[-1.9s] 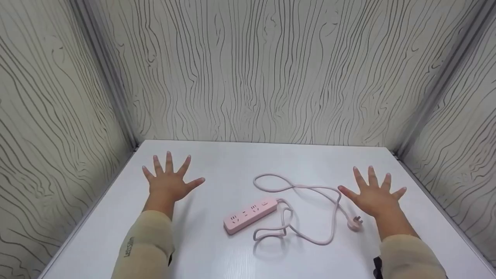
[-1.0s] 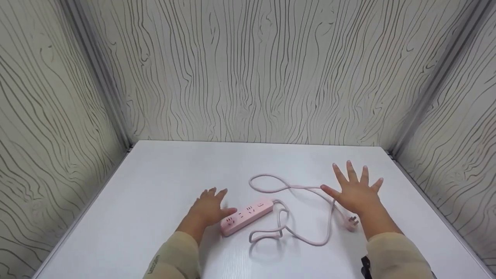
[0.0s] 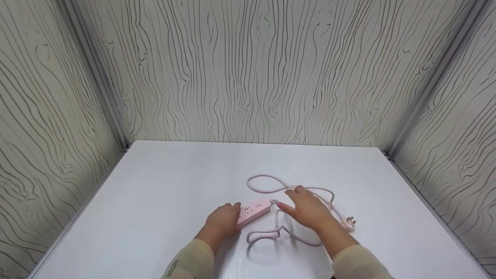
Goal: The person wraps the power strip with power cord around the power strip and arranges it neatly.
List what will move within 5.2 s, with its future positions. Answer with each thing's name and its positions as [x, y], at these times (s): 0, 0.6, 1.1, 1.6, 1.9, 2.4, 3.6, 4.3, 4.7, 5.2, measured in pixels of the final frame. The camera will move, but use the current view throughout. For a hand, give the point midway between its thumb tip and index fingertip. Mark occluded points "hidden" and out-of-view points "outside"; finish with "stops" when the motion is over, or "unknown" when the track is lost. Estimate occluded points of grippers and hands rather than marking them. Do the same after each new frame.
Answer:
pink power strip with cord: [246, 215] [246, 213] [243, 209] [238, 184] [241, 171] [258, 172] [259, 175] [263, 182] [264, 184] [267, 196]
left hand: [247, 219] [246, 220] [241, 214] [238, 200] [240, 189] [257, 189] [266, 189] [260, 193] [262, 192] [264, 205]
right hand: [288, 204] [275, 221] [276, 218] [274, 200] [279, 191] [295, 177] [270, 208] [274, 212] [270, 218] [274, 214]

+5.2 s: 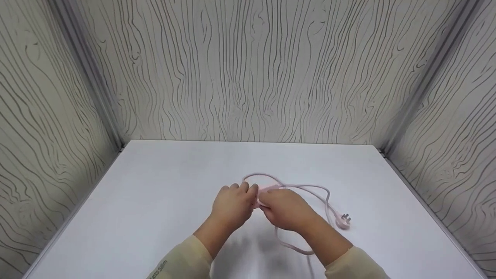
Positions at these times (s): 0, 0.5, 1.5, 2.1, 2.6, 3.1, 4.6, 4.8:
pink power strip with cord: [261, 195] [263, 189] [262, 209] [271, 221] [271, 216] [270, 193] [253, 167] [250, 165]
left hand: [258, 203] [259, 200] [262, 214] [270, 227] [273, 223] [269, 203] [252, 179] [249, 176]
right hand: [268, 212] [265, 216] [267, 213] [278, 199] [277, 201] unknown

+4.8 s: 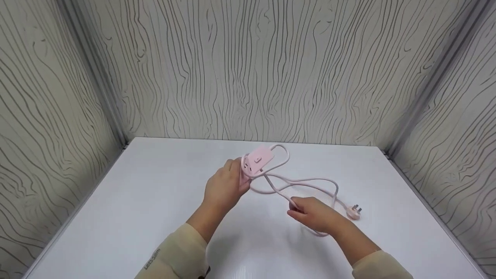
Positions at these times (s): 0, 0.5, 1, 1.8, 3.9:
pink power strip with cord: [253, 164] [247, 161] [247, 175] [260, 200] [273, 190]
left hand: [252, 176] [246, 174] [245, 190] [260, 212] [268, 201]
right hand: [297, 220] [293, 220] [289, 211] [272, 206] [286, 201]

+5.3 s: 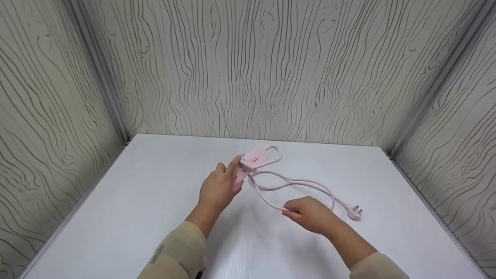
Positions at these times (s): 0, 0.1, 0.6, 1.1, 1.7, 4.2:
pink power strip with cord: [250, 164] [249, 163] [248, 168] [247, 168] [255, 187] [271, 180]
left hand: [247, 176] [247, 178] [245, 181] [243, 182] [251, 200] [268, 194]
right hand: [291, 221] [291, 221] [298, 217] [302, 214] [290, 209] [280, 200]

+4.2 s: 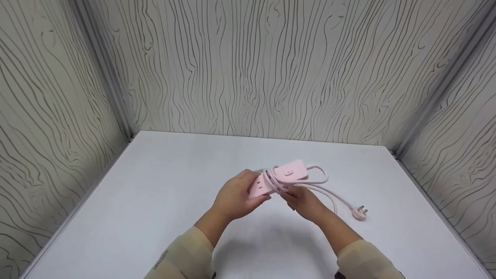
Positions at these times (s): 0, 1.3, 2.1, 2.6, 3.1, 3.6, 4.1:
pink power strip with cord: [275, 179] [248, 158] [254, 168] [259, 179] [264, 184] [273, 200] [268, 207]
left hand: [273, 193] [248, 169] [251, 179] [255, 193] [262, 197] [265, 209] [261, 212]
right hand: [285, 199] [285, 237] [289, 224] [287, 206] [280, 199] [279, 187] [282, 192]

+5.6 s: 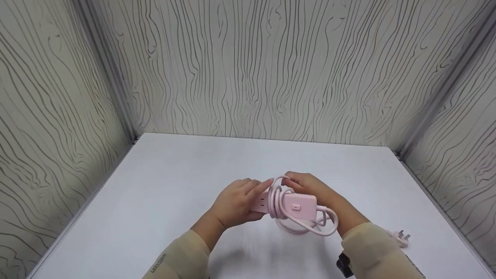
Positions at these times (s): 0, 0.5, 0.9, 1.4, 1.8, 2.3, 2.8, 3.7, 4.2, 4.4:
pink power strip with cord: [279, 204] [275, 180] [271, 173] [259, 170] [259, 175] [262, 185] [261, 188] [257, 180] [265, 198] [271, 204]
left hand: [276, 204] [273, 186] [267, 181] [255, 180] [256, 186] [260, 196] [261, 200] [255, 195] [263, 211] [268, 216]
right hand: [286, 191] [279, 198] [277, 207] [278, 208] [277, 207] [276, 207] [279, 206] [314, 191] [310, 169] [306, 166]

